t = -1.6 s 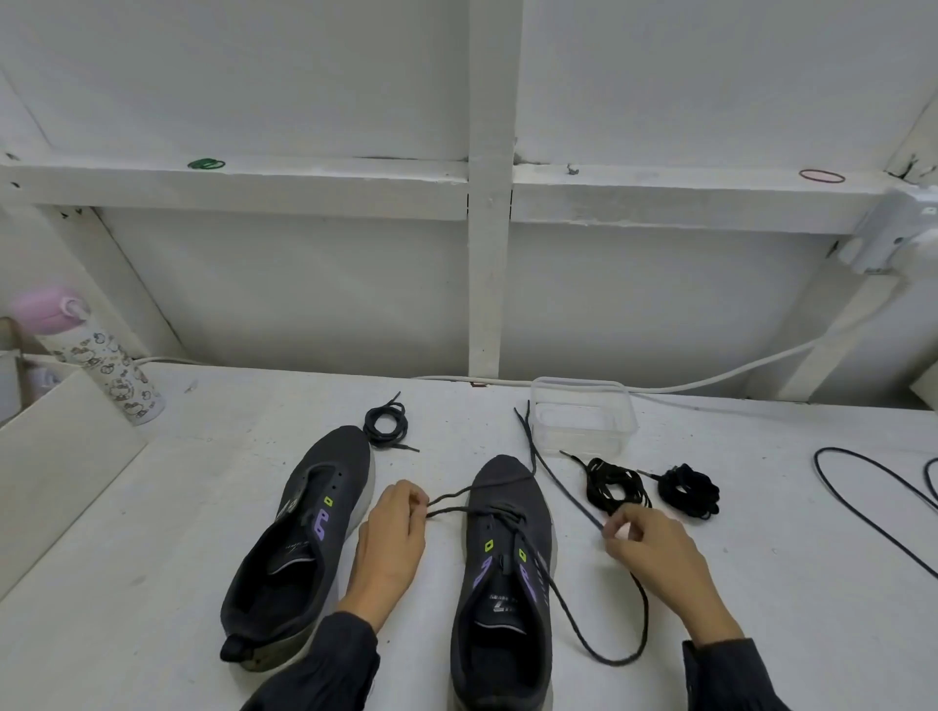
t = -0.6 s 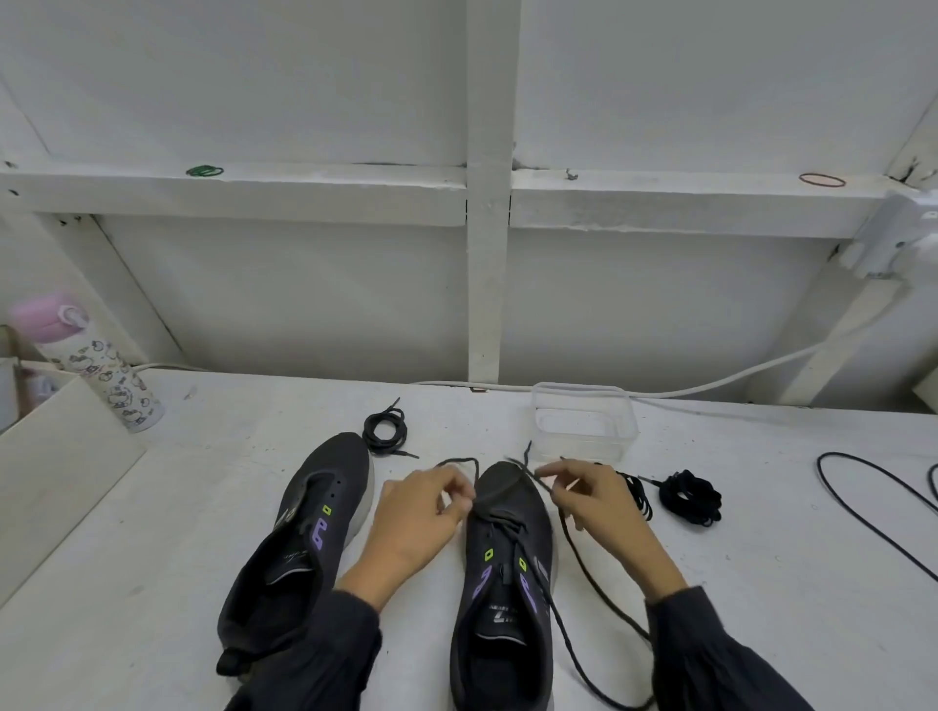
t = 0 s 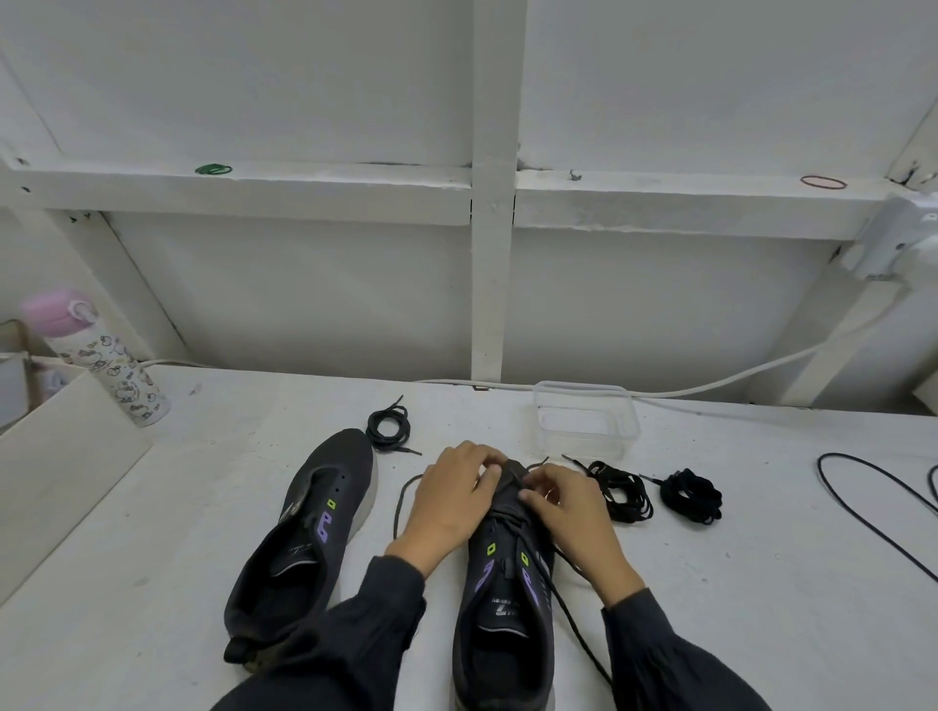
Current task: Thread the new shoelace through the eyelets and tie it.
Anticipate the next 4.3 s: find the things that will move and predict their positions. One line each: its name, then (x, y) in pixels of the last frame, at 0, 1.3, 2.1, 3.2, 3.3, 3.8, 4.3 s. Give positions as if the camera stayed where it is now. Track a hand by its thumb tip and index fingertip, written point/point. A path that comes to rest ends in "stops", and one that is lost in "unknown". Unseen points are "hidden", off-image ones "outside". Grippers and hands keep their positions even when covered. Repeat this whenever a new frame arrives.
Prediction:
black shoelace: (509, 522) (524, 530) (515, 528) (495, 515) (492, 513) (491, 518) (489, 522)
left hand: (496, 462)/(505, 457) (516, 533)/(516, 529) (521, 538)/(525, 530) (463, 504)/(482, 492) (465, 510)/(482, 498) (476, 516)/(476, 513) (472, 530)/(478, 525)
right hand: (519, 494)/(519, 489) (541, 550)/(540, 558) (512, 539)/(535, 546) (515, 533)/(504, 535) (501, 536)/(504, 542) (509, 534)/(489, 529) (509, 536)/(491, 528)

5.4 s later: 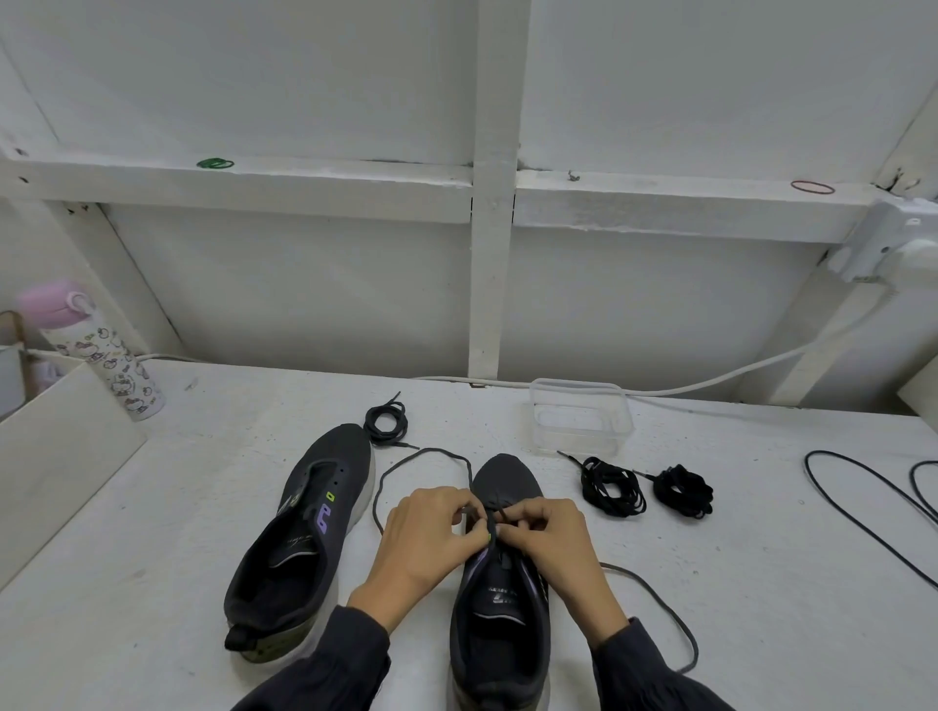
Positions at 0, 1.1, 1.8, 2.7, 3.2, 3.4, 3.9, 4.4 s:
black shoelace: (494, 515) (502, 504) (501, 506) (521, 478) (517, 476) (518, 455) (507, 489) (510, 489)
left hand: (486, 518)/(484, 518) (507, 511)/(503, 510) (511, 512)/(511, 496) (528, 521)/(504, 493) (539, 518)/(534, 511) (538, 517)/(529, 516) (532, 503)/(524, 508) (533, 508)/(525, 509)
right hand: (494, 531)/(487, 522) (513, 495)/(507, 491) (501, 496)/(497, 490) (514, 398)/(515, 389) (504, 400)/(505, 398) (511, 351)/(513, 347) (504, 468)/(532, 497) (499, 465)/(511, 470)

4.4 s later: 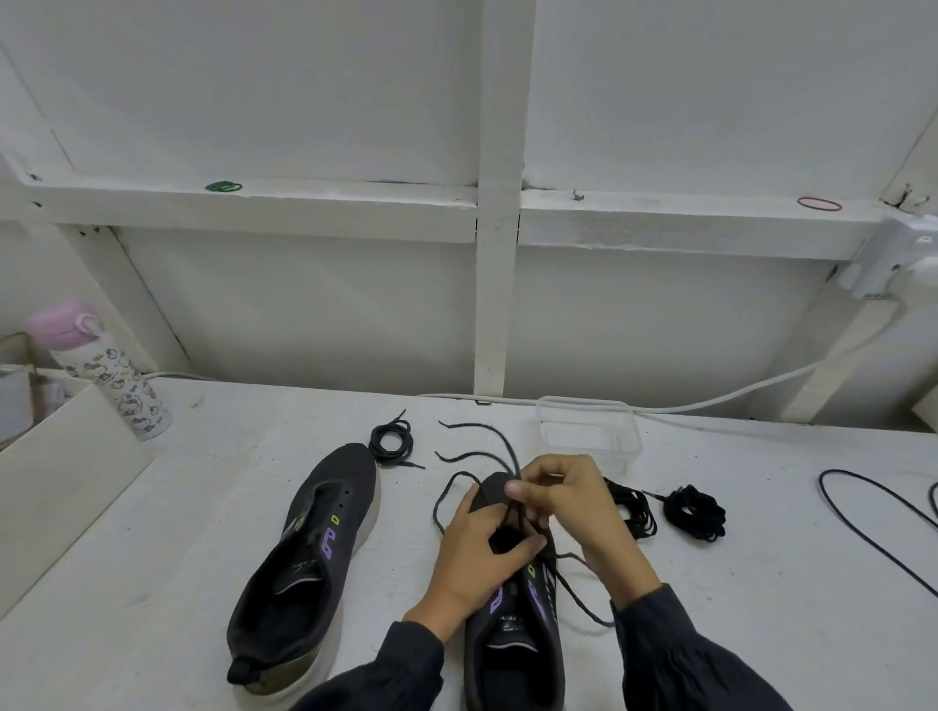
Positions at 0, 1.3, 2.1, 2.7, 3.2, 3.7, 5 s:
black shoelace: (517, 513) (513, 493) (530, 448) (525, 439) (523, 445) (513, 462) (509, 545)
left hand: (542, 533)/(532, 532) (542, 545)/(544, 523) (540, 554)/(533, 524) (541, 550)/(545, 518) (534, 535)/(518, 513) (505, 495)/(499, 453) (419, 522)/(420, 513)
right hand: (506, 488)/(519, 493) (508, 485)/(507, 492) (546, 370)/(549, 364) (537, 332)/(543, 325) (540, 332)/(540, 333) (522, 375)/(539, 338) (576, 571)/(578, 574)

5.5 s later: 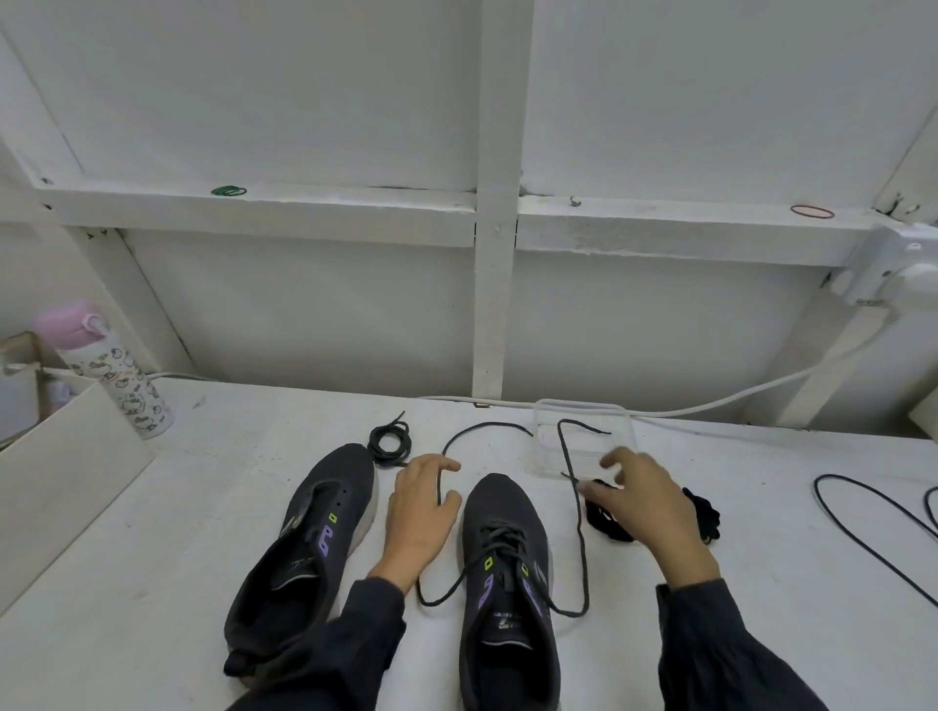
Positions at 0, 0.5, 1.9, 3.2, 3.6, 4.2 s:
left hand: (448, 493)/(459, 467) (468, 442)/(486, 409) (424, 504)/(444, 509) (519, 572)/(524, 565) (522, 567)/(523, 568) (465, 512)/(480, 497)
right hand: (576, 480)/(599, 463) (557, 420)/(557, 431) (549, 556)/(531, 573) (528, 567)/(530, 572) (526, 573)/(532, 558) (519, 554)/(509, 557)

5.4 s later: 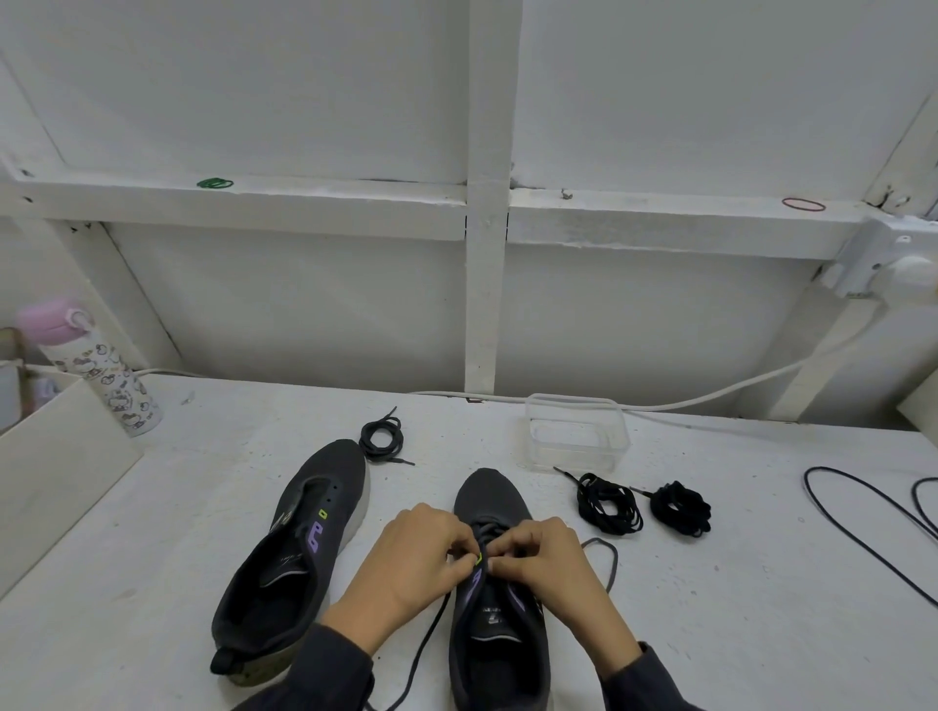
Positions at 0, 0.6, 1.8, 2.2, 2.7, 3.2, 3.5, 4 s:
black shoelace: (488, 540) (485, 549) (481, 537) (489, 546) (502, 497) (522, 492) (515, 491) (508, 494)
left hand: (476, 548)/(482, 550) (492, 564)/(495, 552) (499, 547)/(498, 500) (530, 555)/(523, 532) (517, 531)/(522, 528) (527, 520)/(536, 519) (534, 542)/(535, 530) (520, 517)/(531, 522)
right hand: (484, 569)/(480, 560) (488, 558)/(487, 558) (497, 539)/(492, 534) (502, 531)/(492, 529) (507, 416)/(505, 400) (500, 501)/(522, 520) (508, 442)/(516, 447) (523, 456)/(538, 491)

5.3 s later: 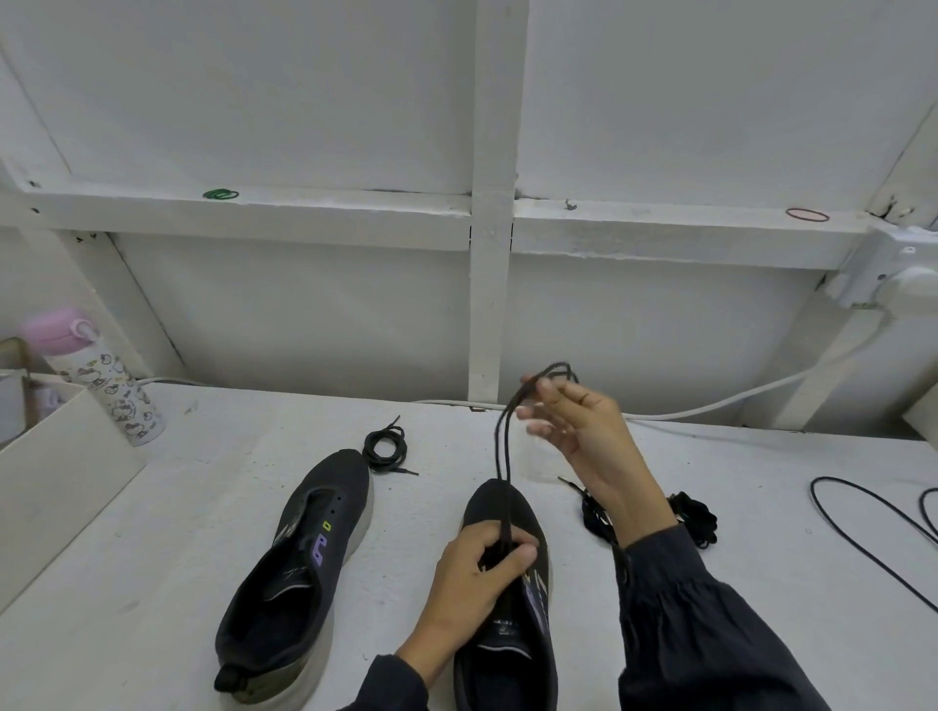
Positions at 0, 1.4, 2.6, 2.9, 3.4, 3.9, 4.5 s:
black shoelace: (504, 462) (515, 488) (504, 568) stops
left hand: (535, 551)/(538, 544) (514, 508)/(531, 525) (431, 578)/(441, 549) (444, 521)/(455, 499) (476, 467)/(486, 454) (438, 479)/(467, 481) (448, 532)/(462, 536)
right hand: (539, 383)/(525, 389) (509, 503)/(530, 472) (592, 590)/(554, 574) (660, 537)/(588, 502) (562, 430)/(564, 427) (579, 436)/(559, 417) (551, 589)/(524, 599)

